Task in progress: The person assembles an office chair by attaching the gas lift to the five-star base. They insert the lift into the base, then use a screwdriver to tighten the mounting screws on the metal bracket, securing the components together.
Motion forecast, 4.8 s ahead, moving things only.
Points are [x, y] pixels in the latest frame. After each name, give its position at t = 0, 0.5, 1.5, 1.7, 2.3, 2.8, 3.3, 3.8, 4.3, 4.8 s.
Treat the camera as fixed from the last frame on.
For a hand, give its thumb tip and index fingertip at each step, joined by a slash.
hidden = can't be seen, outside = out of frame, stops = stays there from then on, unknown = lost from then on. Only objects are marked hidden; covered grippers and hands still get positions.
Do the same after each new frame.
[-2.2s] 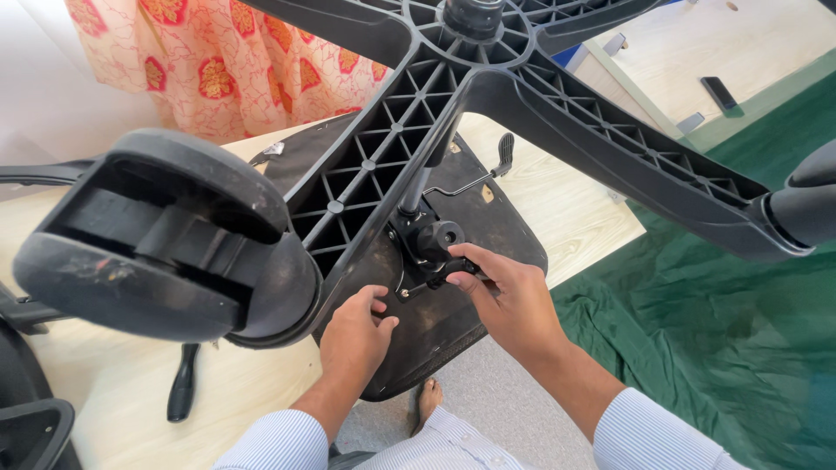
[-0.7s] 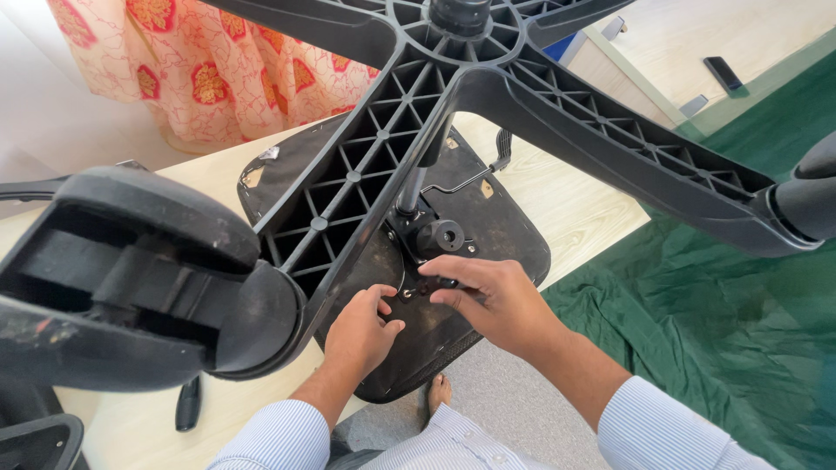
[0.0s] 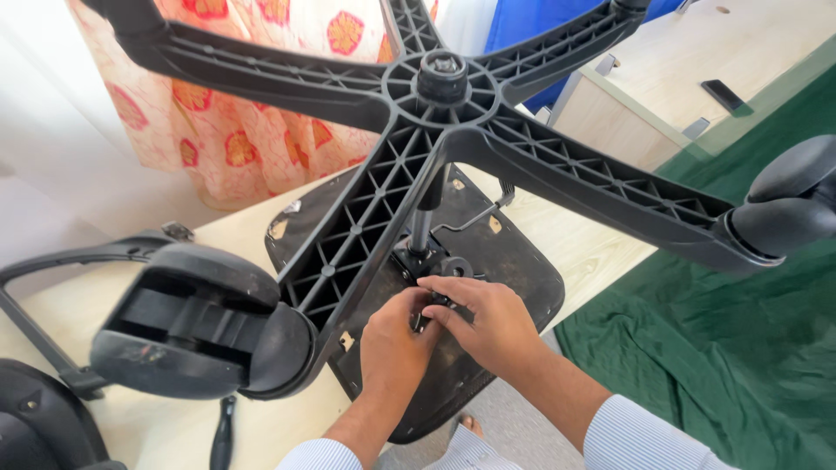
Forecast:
black-handled screwdriver: [427, 307] [427, 301] [417, 305] [418, 305] [422, 310] [434, 309] [511, 283] [534, 251] [525, 247] [525, 237]
left hand: [441, 317]/[427, 295] [433, 322]/[430, 304] [433, 321]/[431, 297] [431, 320]/[422, 303] [430, 323]/[420, 317] [435, 324]/[436, 296] [494, 307]/[471, 270] [503, 279]/[466, 238] [559, 201]/[551, 197] [566, 179]/[555, 185]
right hand: [428, 310]/[424, 278] [422, 314]/[424, 282] [438, 311]/[412, 284] [430, 313]/[412, 284] [424, 319]/[413, 294] [429, 320]/[422, 291] [523, 279]/[521, 249] [544, 241]/[539, 220] [539, 239]/[534, 215] [537, 233]/[531, 209]

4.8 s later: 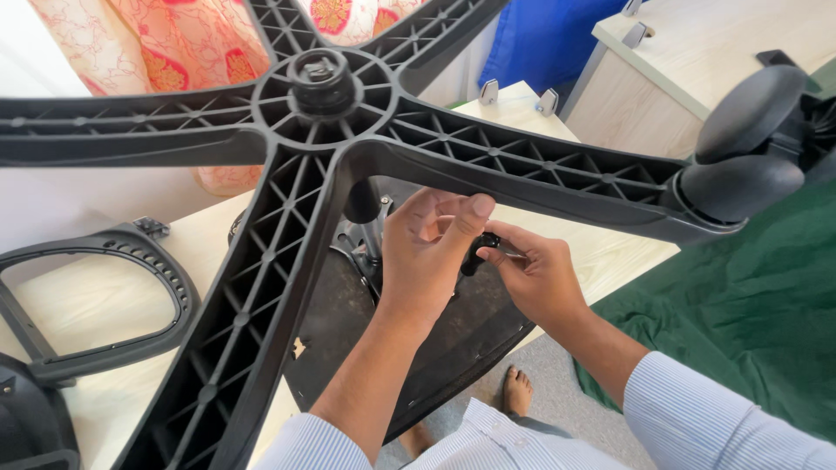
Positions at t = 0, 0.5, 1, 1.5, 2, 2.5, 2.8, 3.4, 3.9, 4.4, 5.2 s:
black-handled screwdriver: [473, 257] [470, 250] [471, 250] [465, 251] [460, 247] [475, 237] [471, 240] [463, 244] [457, 243] [455, 241] [466, 242]
left hand: [482, 204]/[482, 206] [478, 189]/[472, 189] [428, 251]/[428, 234] [447, 259]/[443, 235] [472, 255]/[469, 245] [487, 254]/[477, 230] [476, 253]/[468, 236] [473, 253]/[463, 230] [474, 259]/[460, 235] [467, 257]/[460, 245] [480, 258]/[470, 238]
right hand: [487, 253]/[482, 224] [478, 244]/[469, 216] [481, 245]/[468, 216] [473, 253]/[456, 228] [465, 244]/[461, 214] [473, 238]/[469, 213] [474, 251]/[471, 218] [463, 248]/[460, 224] [458, 256]/[462, 226] [458, 244]/[446, 225] [462, 249]/[462, 224]

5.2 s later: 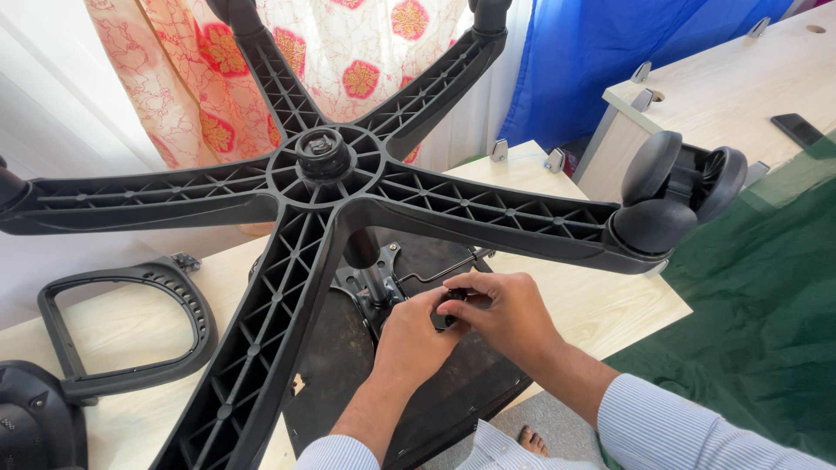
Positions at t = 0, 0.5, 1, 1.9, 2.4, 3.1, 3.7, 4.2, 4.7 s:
black office chair seat with gas lift and five-star wheeled base: [361, 245] [361, 245] [361, 245] [361, 245] [361, 245] [364, 228] [363, 220] [361, 217] [350, 216]
black-handled screwdriver: [451, 303] [448, 304] [451, 301] [424, 322] [363, 352] [294, 392] [291, 394] [303, 394] [316, 393]
left hand: [463, 321]/[457, 299] [460, 315]/[453, 301] [461, 320]/[460, 297] [418, 361]/[407, 329] [362, 385]/[355, 371] [298, 420]/[291, 405] [300, 406]/[291, 397] [315, 415]/[306, 406] [326, 414]/[317, 406]
right hand: [446, 309]/[450, 285] [457, 308]/[444, 283] [454, 311]/[459, 283] [449, 268]/[445, 274] [396, 279]/[397, 273] [331, 277]/[345, 247] [324, 265]/[338, 252] [338, 247]/[353, 243] [329, 252]/[350, 252]

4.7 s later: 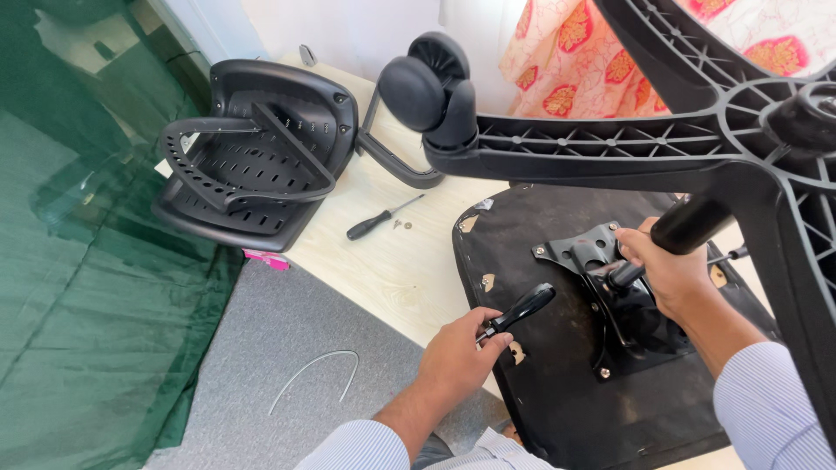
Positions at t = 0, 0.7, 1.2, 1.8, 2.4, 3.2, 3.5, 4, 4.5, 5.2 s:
black office chair seat with gas lift and five-star wheeled base: [688, 226] [715, 239] [709, 250] [702, 254] [739, 263] [709, 245] stops
black-handled screwdriver: [511, 316] [508, 300] [468, 275] [486, 276] [501, 294] [553, 293] [570, 294] [583, 297] stops
left hand: [508, 337]/[499, 323] [500, 317]/[497, 300] [459, 291]/[460, 280] [475, 288]/[476, 277] [491, 308]/[491, 298] [531, 304]/[538, 299] [543, 313]/[553, 304] [534, 316]/[545, 289] [516, 331]/[521, 300] [494, 362]/[516, 325]
right hand: [618, 234]/[640, 251] [667, 232]/[691, 231] [698, 258]/[701, 270] [708, 246]/[697, 261] [692, 247]/[692, 268] [631, 303]/[657, 297] [593, 290]/[607, 273] [599, 297]/[615, 271] [606, 308]/[624, 288] [591, 309]/[608, 287]

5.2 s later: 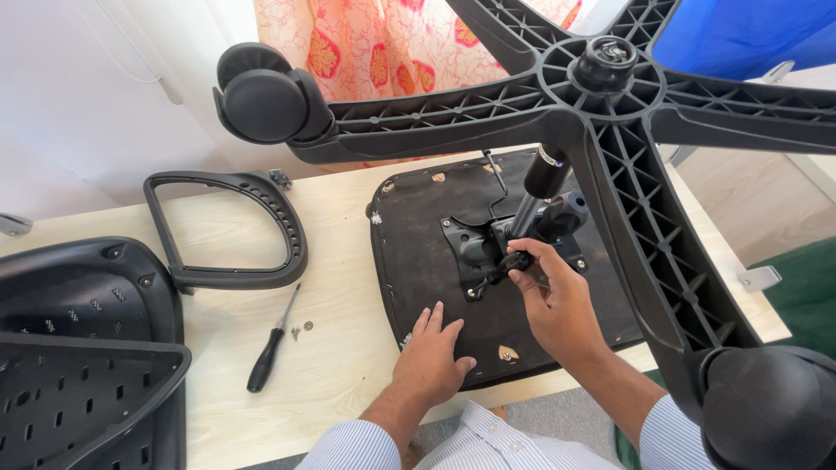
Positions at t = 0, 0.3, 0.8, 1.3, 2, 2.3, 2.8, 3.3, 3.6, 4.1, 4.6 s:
left hand: [471, 366]/[458, 321] [474, 364]/[460, 322] [474, 365]/[461, 320] [479, 352]/[456, 315] [481, 343]/[452, 311] [480, 341]/[454, 311] [497, 319]/[467, 275] [522, 279]/[511, 254] [518, 279]/[509, 258] stops
right hand: [514, 273]/[511, 248] [508, 276]/[501, 246] [517, 293]/[499, 266] [521, 305]/[500, 282] [530, 291]/[510, 265] [530, 287]/[511, 261] [518, 276]/[503, 248] [512, 279]/[515, 245] [525, 272]/[514, 236] [506, 273]/[512, 244] [517, 276]/[497, 251]

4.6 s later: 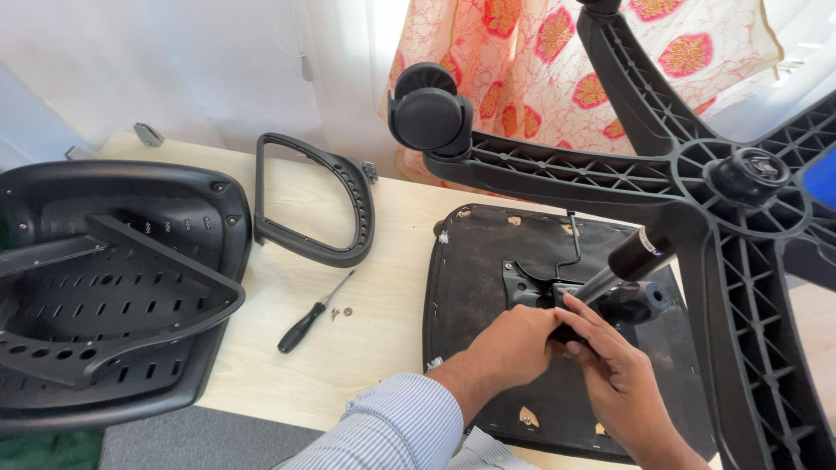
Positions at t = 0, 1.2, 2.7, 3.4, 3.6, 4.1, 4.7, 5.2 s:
black-handled screwdriver: [563, 333] [570, 327] [570, 329] [559, 331] [547, 329] [543, 325] [583, 344] [574, 331]
left hand: [564, 347]/[566, 332] [569, 351]/[566, 331] [565, 350]/[559, 337] [553, 350]/[561, 335] [534, 348]/[548, 333] [530, 340]/[552, 324] [548, 296]/[553, 269] [498, 338]/[513, 298]
right hand: [571, 348]/[558, 315] [567, 337]/[579, 311] [569, 339]/[577, 310] [559, 338]/[571, 305] [550, 339]/[555, 307] [538, 332]/[551, 307] [576, 350]/[599, 331] [568, 338]/[587, 319]

